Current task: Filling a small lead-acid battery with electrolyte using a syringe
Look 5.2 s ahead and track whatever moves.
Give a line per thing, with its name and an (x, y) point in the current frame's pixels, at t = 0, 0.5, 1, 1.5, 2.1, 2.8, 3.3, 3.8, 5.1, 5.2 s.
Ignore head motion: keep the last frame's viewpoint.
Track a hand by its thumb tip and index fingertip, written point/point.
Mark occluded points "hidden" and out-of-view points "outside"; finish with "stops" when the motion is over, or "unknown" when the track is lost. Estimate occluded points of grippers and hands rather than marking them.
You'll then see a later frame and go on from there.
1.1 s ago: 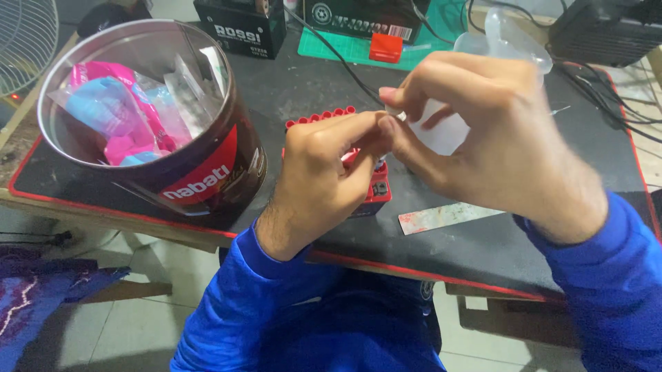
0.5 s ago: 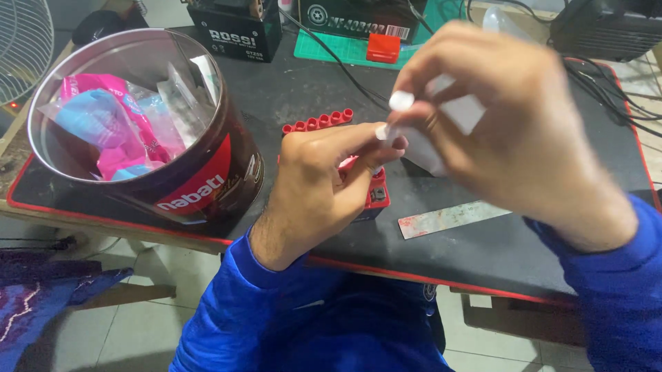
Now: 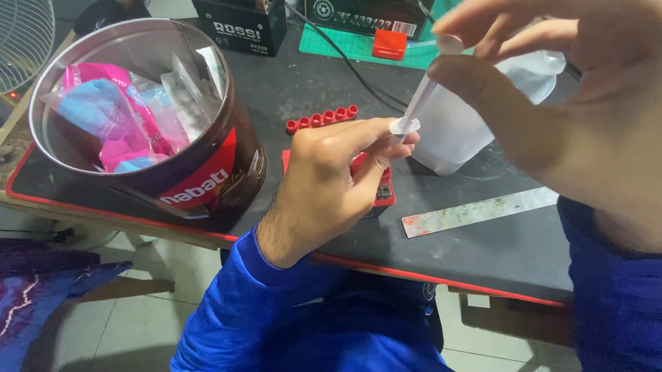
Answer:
clear plastic syringe with white plunger: (404, 125) (403, 127) (393, 129) (399, 106) (378, 116) (382, 114) (376, 123) (370, 129) stops
left hand: (381, 149)/(408, 131) (395, 141)/(408, 136) (396, 141)/(406, 142) (407, 129)/(413, 107) (387, 137)/(391, 118) (392, 135)/(395, 119) (380, 139)/(389, 130) (381, 146)/(382, 135) (378, 145)/(381, 152) (381, 146)/(384, 145)
right hand: (422, 89)/(443, 105) (404, 105)/(459, 133) (392, 119)/(450, 162) (400, 128)/(452, 158) (381, 114)/(431, 148) (386, 121)/(437, 160) (376, 105)/(428, 146) (371, 104)/(422, 145) (388, 107)/(368, 121) (419, 108)/(355, 114)

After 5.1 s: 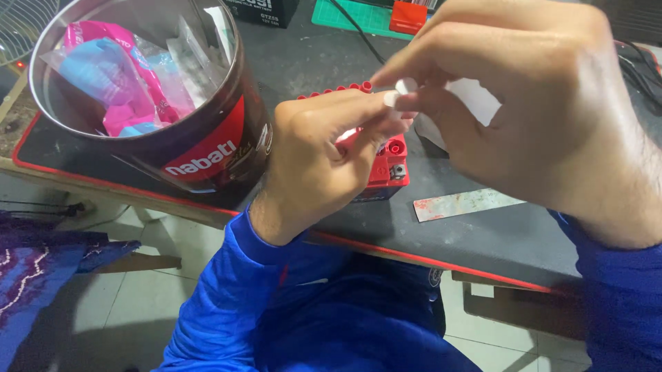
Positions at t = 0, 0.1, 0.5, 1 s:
left hand: (397, 118)/(399, 126) (399, 119)/(403, 118) (396, 124)/(405, 110) (401, 119)/(405, 118)
right hand: (411, 74)/(388, 89) (445, 76)/(374, 81) (424, 77)/(375, 82) (399, 68)/(405, 81)

